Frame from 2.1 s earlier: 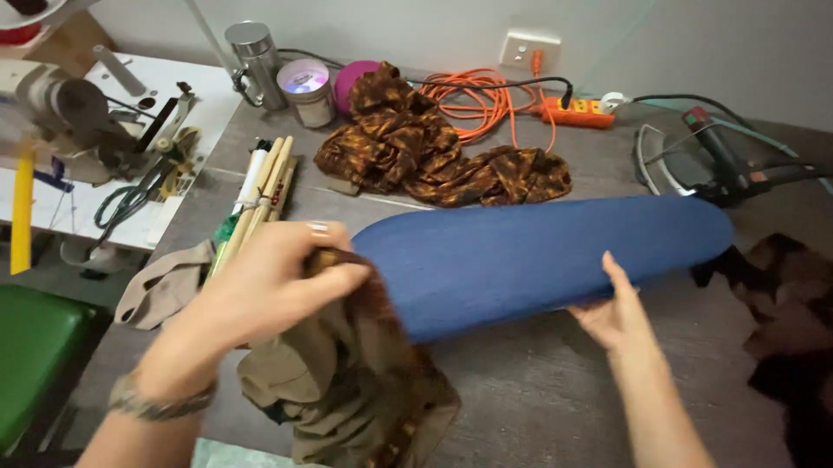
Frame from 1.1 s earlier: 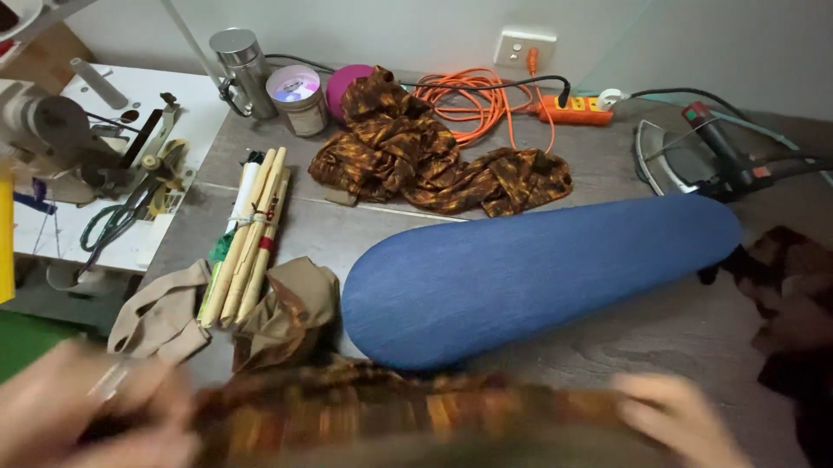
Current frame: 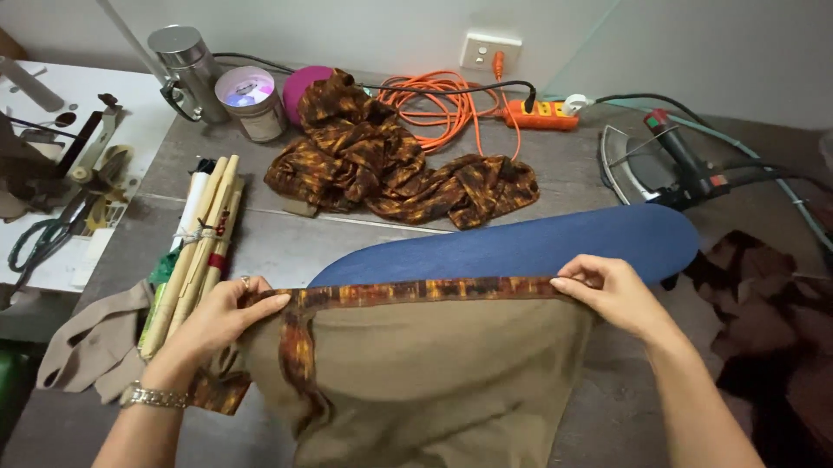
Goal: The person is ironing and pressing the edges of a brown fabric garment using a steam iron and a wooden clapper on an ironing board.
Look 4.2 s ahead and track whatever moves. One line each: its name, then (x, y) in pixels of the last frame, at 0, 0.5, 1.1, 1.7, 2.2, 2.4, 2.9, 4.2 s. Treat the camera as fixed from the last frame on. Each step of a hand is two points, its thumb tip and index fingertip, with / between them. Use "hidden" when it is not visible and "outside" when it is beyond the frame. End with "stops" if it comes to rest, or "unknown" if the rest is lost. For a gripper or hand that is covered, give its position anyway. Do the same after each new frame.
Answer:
olive-brown garment with patterned trim: (423, 371) (406, 372) (374, 376) (390, 369) (420, 368) (422, 362) (421, 366) (413, 318)
steam iron with red knob: (657, 162) (657, 162) (658, 164) (690, 162) (614, 236) (565, 284) (510, 295) (513, 287)
left hand: (291, 308)/(278, 317) (482, 339)/(479, 278) (533, 333)/(531, 266) (539, 333)/(531, 278) (381, 302)/(383, 281) (311, 284)/(315, 283) (303, 282)/(292, 304) (225, 363)/(238, 363)
right hand: (556, 287)/(555, 281) (544, 287)/(560, 282) (671, 136)/(679, 145) (691, 111)/(693, 140) unknown

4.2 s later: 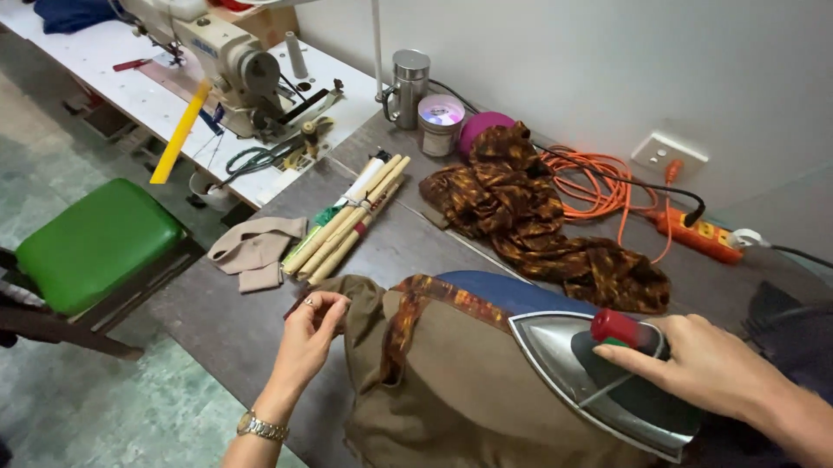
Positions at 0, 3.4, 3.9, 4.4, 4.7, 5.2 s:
steam iron with red knob: (612, 374) hidden (541, 305) (541, 305) (556, 330) (575, 340)
right hand: (598, 350)/(621, 354) outside outside outside outside outside

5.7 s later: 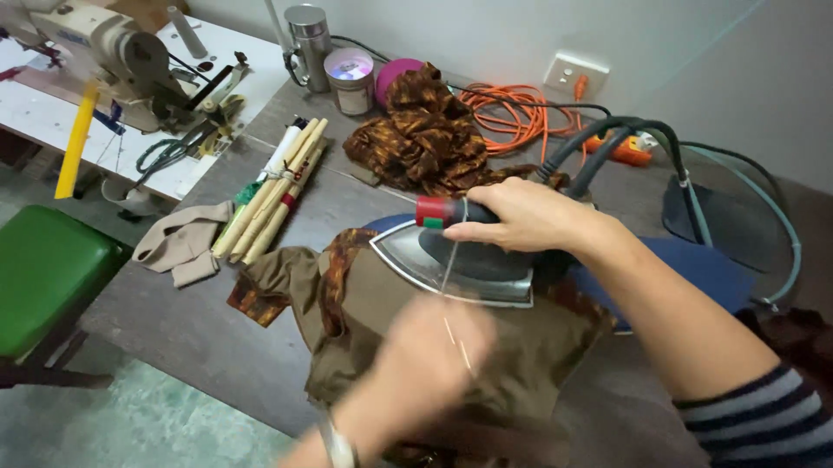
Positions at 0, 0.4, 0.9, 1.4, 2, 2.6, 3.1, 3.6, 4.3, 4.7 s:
olive-brown garment with patterned trim: (416, 338) (416, 338) (416, 338) (416, 338) (416, 338) (416, 338) (416, 338) (416, 338) (417, 358) (421, 381)
blue sleeve ironing board: (592, 279) (592, 279) (592, 279) (592, 279) (592, 279) (592, 279) (592, 279) (542, 268) (551, 324) (533, 302)
steam iron with red knob: (469, 254) (461, 256) (549, 285) (724, 337) (828, 266) (715, 232) (726, 233) stops
wooden clapper block: (488, 439) (463, 431) (329, 327) (446, 249) (440, 249) (450, 258) (453, 224) (412, 189) (393, 210) (393, 210)
left hand: (484, 334)/(481, 326) (459, 454)/(464, 412) (330, 360)/(330, 304) (451, 278)/(460, 231) (457, 282)/(460, 240) (465, 283)/(451, 245) (465, 273)/(473, 203) (408, 213)/(410, 181) (387, 248)/(383, 232) (442, 323)/(432, 316)
right hand: (450, 234)/(486, 228) (420, 235)/(485, 226) (520, 262)/(587, 263) (728, 293)/(787, 336) (832, 209)/outside (722, 190)/(739, 223) (772, 288)/(787, 289) (593, 224)/(588, 227) (587, 277)/(582, 301) (469, 345)/(461, 292)

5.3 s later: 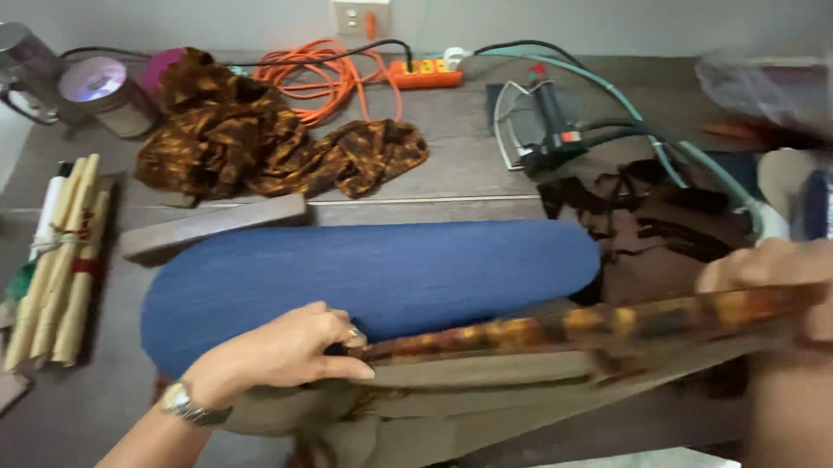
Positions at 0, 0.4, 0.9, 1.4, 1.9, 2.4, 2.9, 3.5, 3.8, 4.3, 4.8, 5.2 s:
olive-brown garment with patterned trim: (508, 390) (501, 368) (469, 350) (460, 327) (456, 314) (456, 315) (442, 327) (426, 323) (424, 329) (456, 324) (439, 339) (438, 345)
steam iron with red knob: (536, 126) (536, 126) (536, 126) (536, 126) (538, 123) (604, 115) (618, 278) (527, 261) (472, 258) (437, 259) (587, 256) (574, 258)
left hand: (377, 377)/(332, 354) (414, 368)/(378, 355) (367, 299)/(346, 327) (366, 271)/(340, 291) (367, 274)/(342, 293) (363, 280)/(344, 299) (357, 283)/(341, 297) (345, 277)/(340, 279) (327, 294)/(332, 284) (320, 315)/(309, 327) (323, 296)/(315, 314) (321, 292)/(313, 309)
right hand: (812, 334)/(796, 321) (696, 309)/(687, 284) (607, 264)/(622, 279) (608, 209)/(599, 208) (529, 84)/(534, 101) (583, 71)/(624, 107) (621, 271)/(647, 278) (520, 268)/(576, 253) (446, 263)/(510, 234) (390, 261)/(456, 228) (576, 251)/(626, 239) (575, 256)/(620, 247)

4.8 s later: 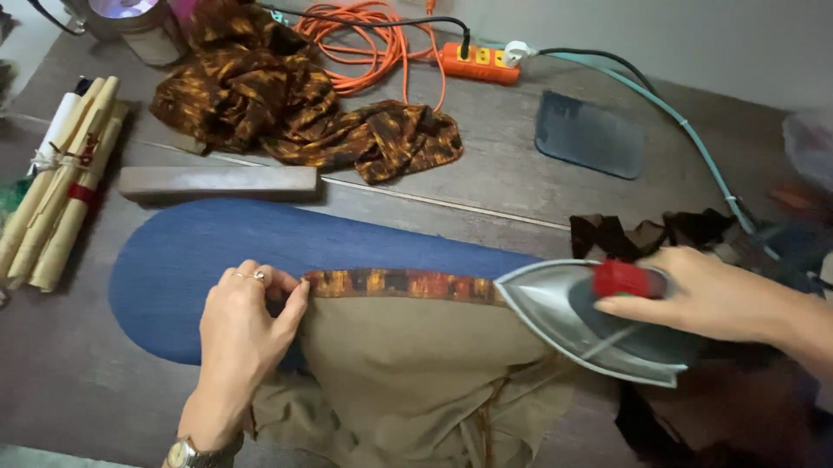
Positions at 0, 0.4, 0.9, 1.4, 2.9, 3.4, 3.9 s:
olive-brown garment with patterned trim: (416, 364) (416, 363) (438, 372) stops
steam iron with red knob: (605, 319) (590, 317) (456, 291) (476, 286) (619, 148) (602, 147) (605, 151)
wooden clapper block: (219, 183) (219, 183) (222, 183) (224, 177) (485, 298) (480, 288) (435, 286)
left hand: (304, 286)/(291, 302) (303, 280)/(290, 296) (237, 185)/(225, 155) (232, 201)/(238, 167) (505, 311)/(543, 257) (501, 305)/(501, 262) (461, 322)/(491, 256)
right hand: (594, 308)/(657, 312) (591, 312)/(647, 318) (423, 288)/(487, 283) (435, 290)/(514, 273) (598, 107)/(620, 129) (616, 111)/(632, 116) (631, 235)/(622, 235)

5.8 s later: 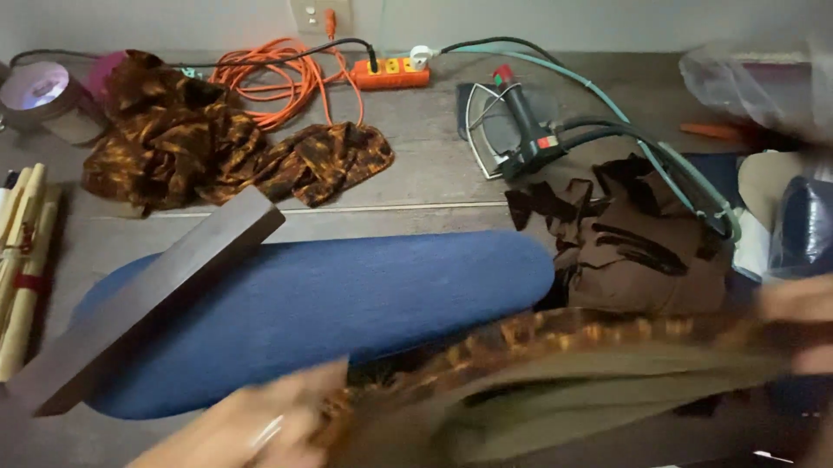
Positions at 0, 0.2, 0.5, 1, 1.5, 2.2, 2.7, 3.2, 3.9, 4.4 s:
olive-brown garment with patterned trim: (547, 390) (508, 408) (403, 358) (403, 353) (409, 348) (397, 341) (362, 347) (366, 358) (353, 352) (353, 352)
steam iron with red knob: (512, 127) (512, 127) (512, 127) (512, 127) (507, 125) (521, 148) (489, 274) (395, 273) (387, 270) (504, 266)
wooden clapper block: (150, 302) (150, 302) (150, 302) (150, 302) (150, 302) (150, 302) (150, 302) (150, 302) (166, 295) (174, 297)
left hand: (356, 394)/(341, 410) (301, 364)/(279, 387) (294, 290)/(270, 321) (286, 299)/(264, 311) (290, 304)/(270, 311) (281, 301)/(269, 303) (260, 299)/(260, 288) (260, 299)/(248, 297) (178, 303)/(159, 287) (193, 308)/(165, 248)
right hand: (756, 378)/(729, 370) (682, 374)/(681, 350) (555, 279)/(563, 285) (547, 249)/(552, 253) (513, 106)/(528, 111) (536, 117)/(582, 145) (494, 275)/(521, 276) (392, 284)/(449, 264) (360, 278)/(429, 246) (504, 267)/(545, 263)

